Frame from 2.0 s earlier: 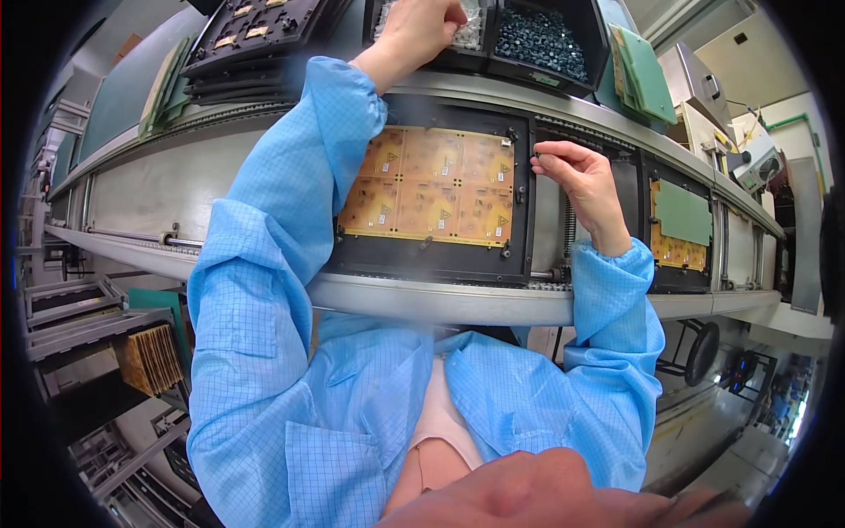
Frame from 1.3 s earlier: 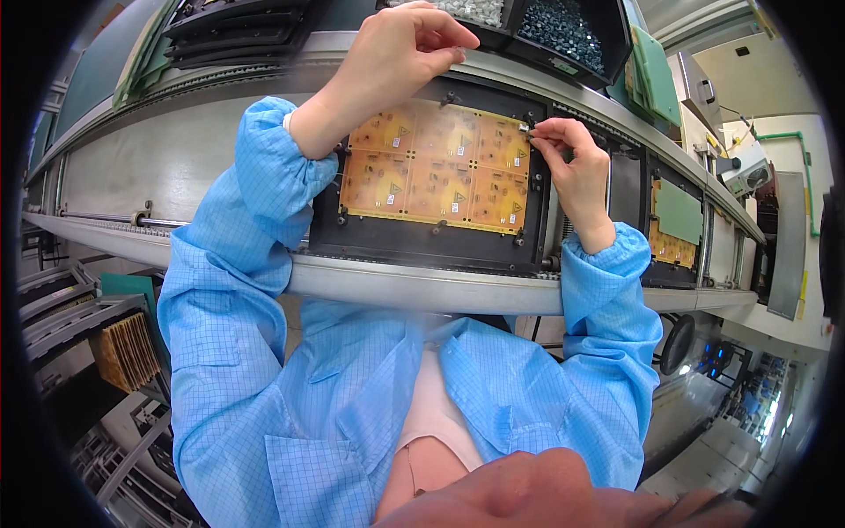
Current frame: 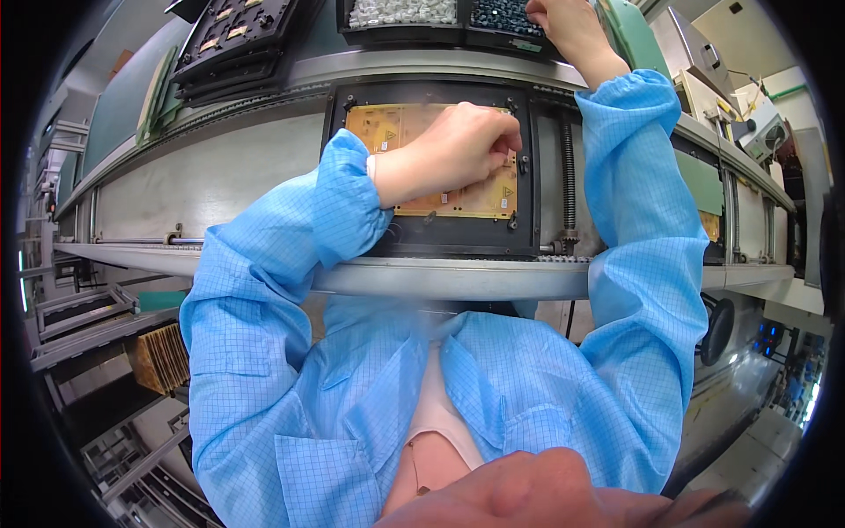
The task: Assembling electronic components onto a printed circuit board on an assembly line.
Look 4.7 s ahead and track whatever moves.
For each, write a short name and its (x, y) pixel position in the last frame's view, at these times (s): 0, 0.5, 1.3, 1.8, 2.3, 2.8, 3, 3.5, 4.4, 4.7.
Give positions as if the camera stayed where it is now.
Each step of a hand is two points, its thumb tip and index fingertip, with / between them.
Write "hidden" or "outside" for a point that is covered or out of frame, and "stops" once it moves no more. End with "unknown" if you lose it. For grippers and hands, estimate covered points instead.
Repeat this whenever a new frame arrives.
small white connector: (511, 150) (523, 151) (534, 168) stops
small dark component: hidden (539, 80) (540, 171) (533, 173) (528, 169) (541, 178) stops
small white connector: hidden hidden hidden hidden (386, 54) (436, 110) (443, 115) (478, 108) (480, 117) (480, 117)
small dark component: hidden hidden hidden hidden hidden hidden hidden hidden (523, 122) (510, 135)
left hand: (502, 153)/(510, 146) (501, 144)/(507, 138) (423, 7)/(421, 5) outside (413, 43)/(418, 39) (452, 113)/(459, 106) (457, 118)/(461, 116) (478, 109)/(478, 108) (426, 13)/(418, 10) (421, 6)/(414, 5)
right hand: (539, 15)/(538, 17) (536, 75)/(535, 65) (556, 167)/(546, 158) (555, 177)/(551, 169) (557, 170)/(552, 163) (549, 22)/(542, 14) (550, 14)/(540, 11) (530, 5)/outside (551, 127)/(541, 117) (545, 137)/(528, 126)

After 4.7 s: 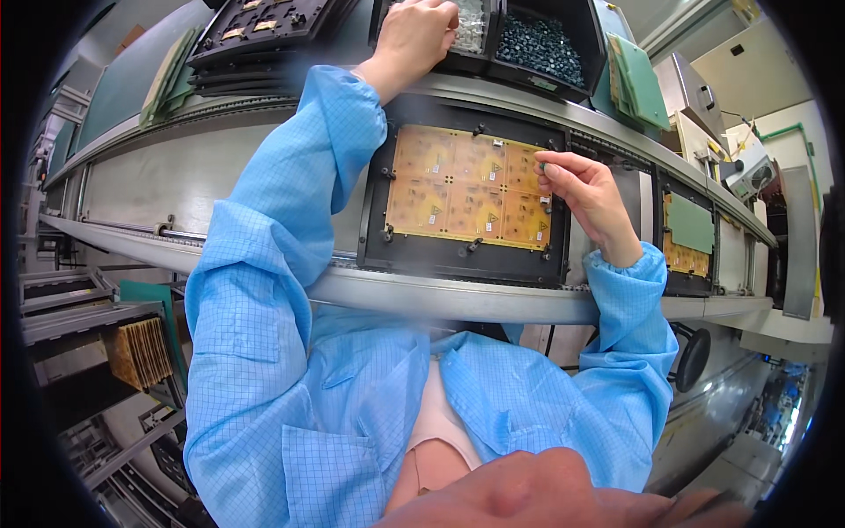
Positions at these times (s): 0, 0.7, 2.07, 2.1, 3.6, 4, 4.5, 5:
small dark component: (540, 165) (507, 151) (525, 150) stops
small white connector: hidden (466, 114) (469, 135) (470, 137) (502, 172) (497, 164) (492, 194) (492, 194)
small dark component: hidden hidden hidden hidden (545, 136) (536, 136) (561, 189) (557, 197)
left hand: (456, 26)/(449, 24) (471, 118)/(470, 111) (468, 137)/(471, 130) (468, 139)/(472, 132) (487, 171)/(481, 157) (480, 168)/(479, 160) (447, 33)/(444, 31) (459, 22)/(451, 20)
right hand: (551, 169)/(537, 157) (540, 159)/(534, 151) (568, 70)/(568, 64) (567, 68)/(567, 62) (544, 138)/(538, 128) (540, 140)/(533, 131) (563, 193)/(556, 182) (559, 205)/(555, 195)

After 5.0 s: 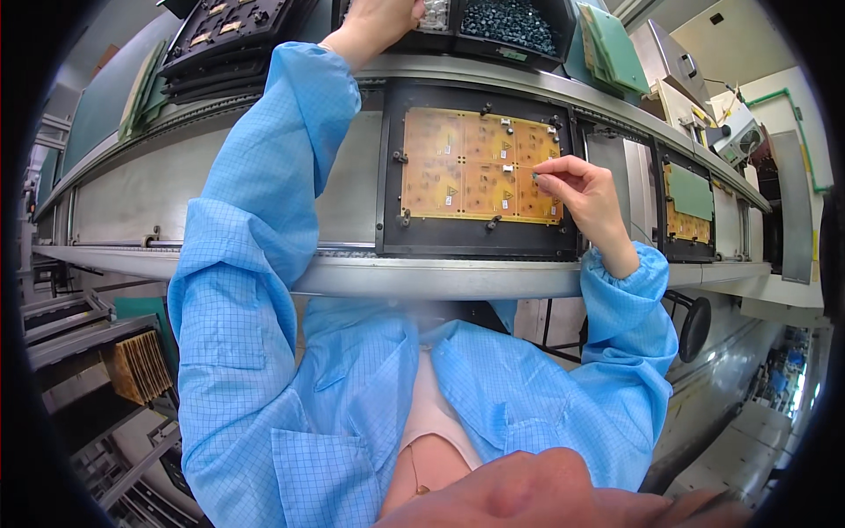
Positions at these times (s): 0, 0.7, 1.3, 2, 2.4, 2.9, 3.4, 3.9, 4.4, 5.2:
small dark component: (535, 176) (513, 180) (492, 177) (461, 194) stops
small white connector: hidden hidden (399, 107) (387, 150) (393, 144) (394, 140) (403, 118) (410, 118) (398, 132) (398, 132)
small dark component: hidden hidden hidden hidden hidden (509, 57) (475, 113) (473, 114) (476, 117) (475, 121)
left hand: (419, 2)/(411, 1) (434, 38)/(433, 42) (431, 98)/(435, 96) (408, 145)/(416, 139) (409, 149)/(419, 142) (408, 140)/(410, 133) (407, 115)/(405, 107) (408, 116)/(408, 106) (401, 28)/(393, 28) (416, 5)/(411, 1)
right hand: (541, 181)/(537, 171) (540, 179)/(538, 170) (546, 178)/(551, 176) (555, 121)/(555, 116) (537, 32)/(534, 28) (519, 56)/(514, 51) (484, 116)/(476, 109) (480, 120)/(475, 113) (484, 124)/(478, 115) (487, 123)/(476, 111)

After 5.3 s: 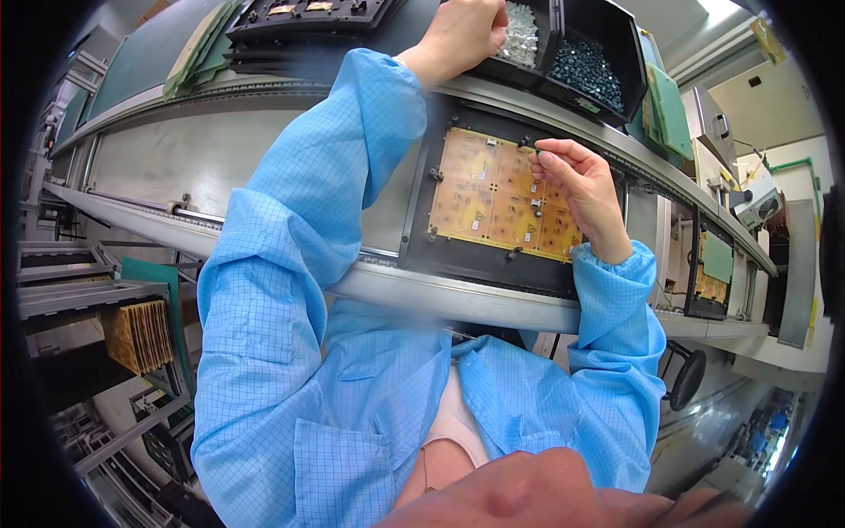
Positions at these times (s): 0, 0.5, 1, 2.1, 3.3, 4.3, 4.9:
small dark component: (537, 152) (506, 162) (513, 160) (510, 165) (527, 154) (523, 161) (518, 152)
small white connector: hidden (480, 111) (466, 125) (471, 133) (508, 156) (486, 146) (501, 155)
left hand: (504, 27)/(501, 19) (490, 99)/(498, 103) (499, 107)/(500, 114) (489, 126)/(492, 126) (517, 156)/(518, 146) (499, 145)/(506, 140) (493, 154)/(503, 149)
right hand: (547, 154)/(537, 142) (529, 163)/(530, 158) (540, 158)/(544, 155) (533, 168)/(535, 159) (547, 158)/(542, 149) (546, 163)/(545, 155) (603, 79)/(604, 72)

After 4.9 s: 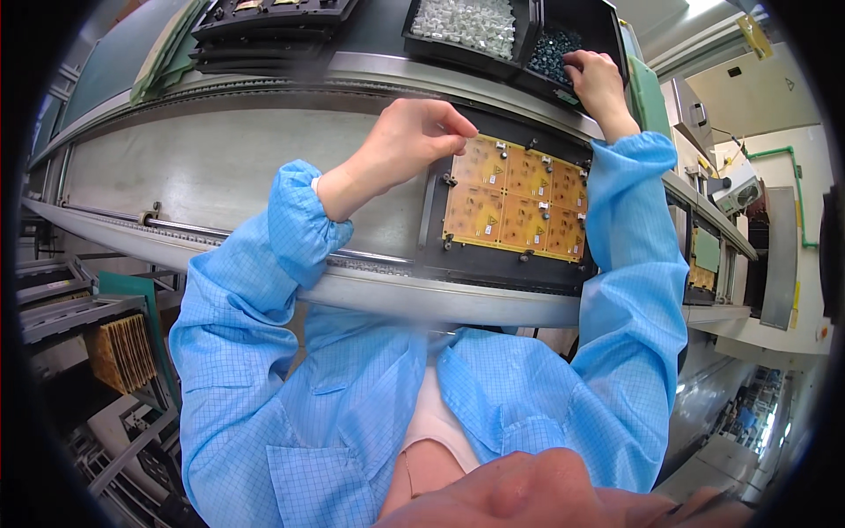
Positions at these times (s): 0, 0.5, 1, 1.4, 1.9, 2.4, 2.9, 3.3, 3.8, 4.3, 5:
small white connector: (470, 137) (495, 156) (489, 161) (484, 161) (512, 179) stops
small dark component: hidden hidden (537, 68) (535, 117) (538, 174) (525, 192) (512, 178) (520, 187) (525, 193) stops
left hand: (460, 141)/(470, 135) (483, 163)/(493, 152) (470, 162)/(480, 155) (472, 160)/(480, 157) (453, 32)/(444, 29) outside (478, 24)/(474, 27) (495, 40)/(494, 43) (505, 65)/(501, 67) (483, 71)/(482, 65) (457, 68)/(469, 59)
right hand: (571, 58)/(571, 52) (557, 40)/(562, 40) (546, 71)/(543, 62) (544, 120)/(538, 113) (549, 175)/(539, 164) (536, 192)/(526, 181) (522, 182)/(525, 172) (528, 187)/(531, 180) (529, 192)/(535, 183) (527, 126)/(521, 115) (524, 132)/(517, 123)

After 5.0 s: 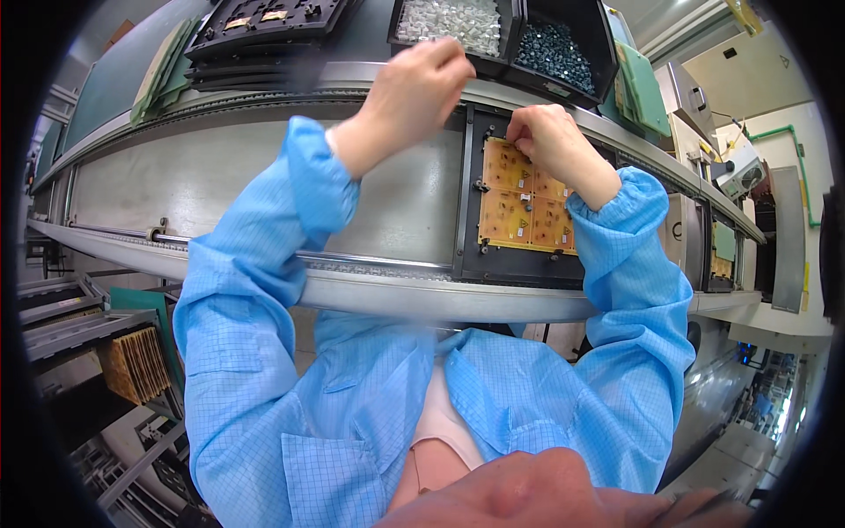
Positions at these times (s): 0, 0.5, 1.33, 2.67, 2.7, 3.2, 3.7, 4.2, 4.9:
black carrier pallet with yellow circuit board: (551, 198) (546, 197) (450, 193) (446, 169) stops
worn green cover plate: hidden hidden hidden (242, 25) (276, 43) (422, 143) (425, 146) (432, 153) (466, 174)
left hand: (452, 81)/(463, 71) (436, 215)/(460, 210) (325, 198)/(358, 199) (210, 96)/(205, 36) (231, 112)/(230, 44) (371, 181)/(402, 119) (379, 183)/(410, 116) (382, 193)/(418, 117) (379, 162)/(374, 156)
right hand: (523, 140)/(515, 132) (485, 6)/(483, 6) (594, 175)/(592, 172) (532, 185)/(536, 172) (530, 189)/(534, 175) (513, 202)/(518, 177) (513, 197)/(516, 176) (521, 197)/(523, 181) (514, 215)/(524, 179)

